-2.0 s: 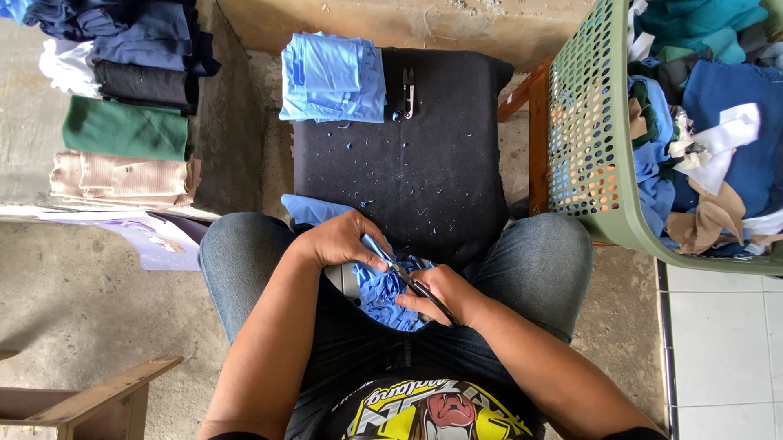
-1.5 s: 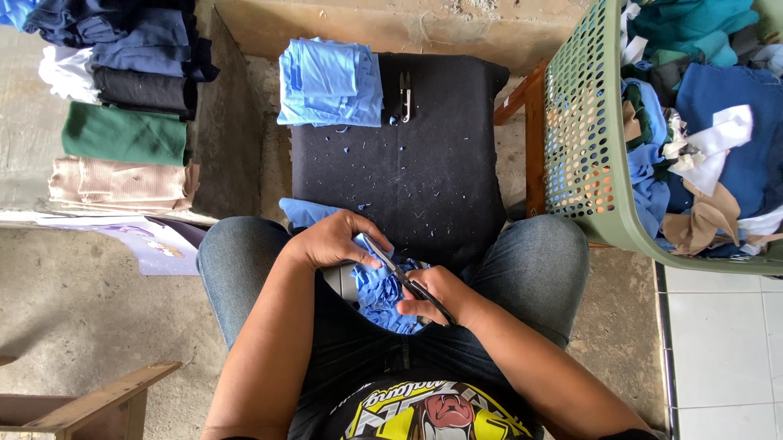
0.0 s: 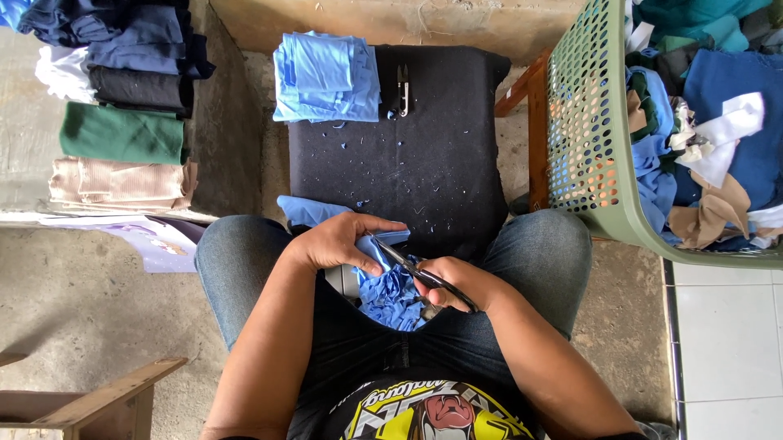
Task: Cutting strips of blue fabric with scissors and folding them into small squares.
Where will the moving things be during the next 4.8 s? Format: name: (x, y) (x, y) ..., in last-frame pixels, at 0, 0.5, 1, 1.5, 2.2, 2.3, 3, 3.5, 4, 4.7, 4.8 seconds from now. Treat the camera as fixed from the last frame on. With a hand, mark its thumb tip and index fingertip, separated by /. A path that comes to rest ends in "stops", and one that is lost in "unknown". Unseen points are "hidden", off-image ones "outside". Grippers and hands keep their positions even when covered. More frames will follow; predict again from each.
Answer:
black-handled scissors: (421, 274) (421, 271) (422, 264) (430, 254) (441, 264) (441, 264) (438, 264) (438, 264) (429, 262) (421, 260) (421, 260)
left hand: (381, 274)/(405, 224) (379, 283)/(407, 215) (372, 256)/(394, 211) (373, 247)/(375, 217) (383, 253)/(400, 217) (382, 253)/(400, 217) (383, 254)/(402, 217) (384, 254)/(401, 217) (383, 248)/(394, 210) (387, 242)/(397, 199) (387, 242)/(397, 199)
right hand: (431, 299)/(425, 295) (434, 294)/(425, 294) (436, 292)/(428, 292) (418, 268)/(434, 276) (429, 286)/(445, 282) (430, 285)/(446, 283) (426, 281)/(454, 285) (426, 281)/(453, 287) (420, 276)/(438, 282) (416, 267)/(430, 280) (414, 268)/(431, 280)

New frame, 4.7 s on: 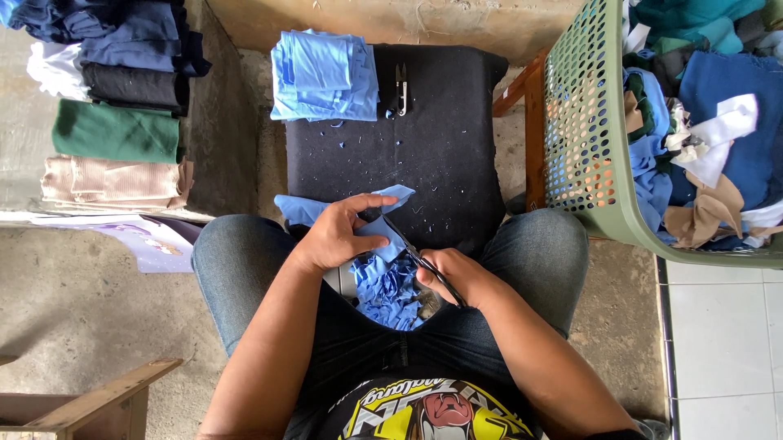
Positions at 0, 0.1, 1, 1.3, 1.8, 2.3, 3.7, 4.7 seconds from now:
black-handled scissors: (421, 260) (421, 261) (421, 259) (421, 259) (438, 244) (452, 222) (453, 211) (458, 200)
light blue fabric strip: (374, 230) (375, 230) (375, 230) (375, 230) (370, 229) (346, 224) (330, 220) (421, 242)
left hand: (387, 242)/(397, 200) (387, 243)/(397, 200) (387, 244)/(399, 203) (388, 242)/(399, 201) (385, 236)/(392, 186) (393, 280)/(411, 264) (391, 233)/(392, 197) (412, 270)/(401, 270)
right hand: (416, 267)/(429, 280) (414, 268)/(430, 280) (409, 268)/(431, 277) (408, 268)/(434, 278) (428, 259)/(448, 270) (428, 236)/(451, 249) (443, 239)/(467, 219) (431, 228)/(437, 231)

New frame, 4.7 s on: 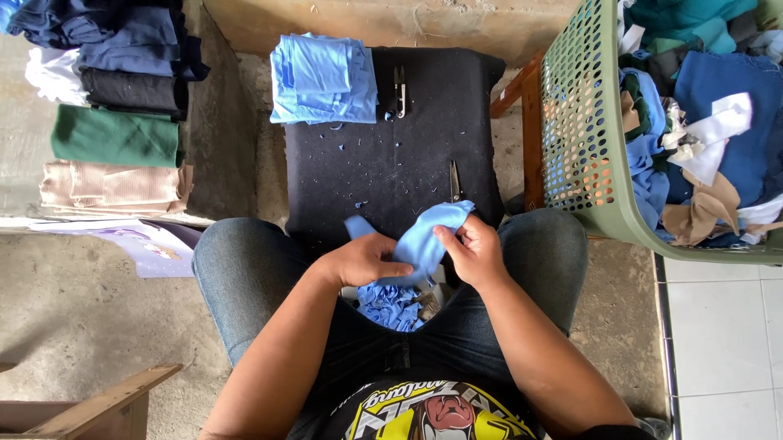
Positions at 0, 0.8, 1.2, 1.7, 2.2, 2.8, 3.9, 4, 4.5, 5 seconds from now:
light blue fabric strip: (422, 242) (412, 229) (416, 226) (413, 237) (414, 225) (410, 222) (416, 231) (418, 235) (411, 222) (414, 229)
left hand: (413, 271)/(403, 271) (405, 240)/(398, 201) (403, 238)/(408, 218) (403, 233)/(405, 225) (411, 236)/(406, 223) (394, 222)/(402, 213) (400, 230)/(402, 213) (396, 227)/(395, 196) (406, 247)/(401, 210) (404, 234)/(402, 229)
right hand: (432, 228)/(438, 232) (427, 238)/(433, 212) (423, 240)/(425, 216) (411, 255)/(413, 222) (412, 236)/(421, 247) (419, 247)/(420, 216) (426, 232)/(432, 203) (434, 225)/(439, 203) (421, 245)/(421, 209) (425, 235)/(430, 205)

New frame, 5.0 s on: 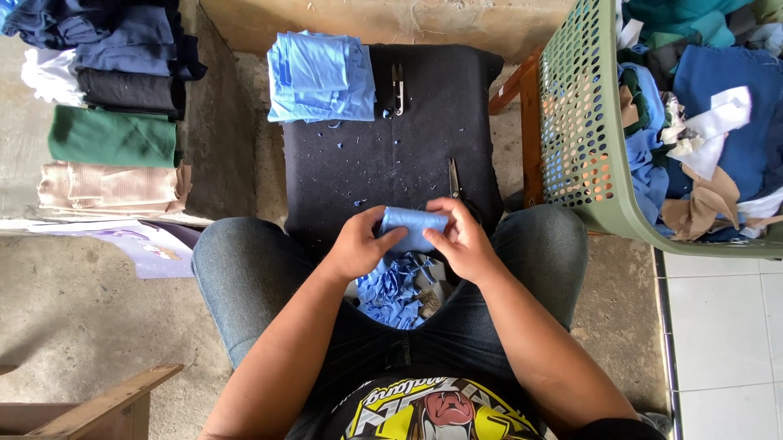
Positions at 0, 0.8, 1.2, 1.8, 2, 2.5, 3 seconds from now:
light blue fabric strip: (414, 227) (411, 215) (380, 198) (361, 178) stops
left hand: (404, 232)/(402, 227) (407, 243)/(398, 219) (368, 194)/(365, 202) (363, 190)/(347, 158) (363, 187)/(355, 168) (348, 173)/(360, 173) (338, 171)/(353, 163)
right hand: (426, 233)/(430, 203) (422, 230)/(422, 210) (392, 210)/(396, 171) (371, 185)/(381, 173) (369, 180)/(376, 169) (360, 191)/(359, 180) (361, 167)/(363, 159)

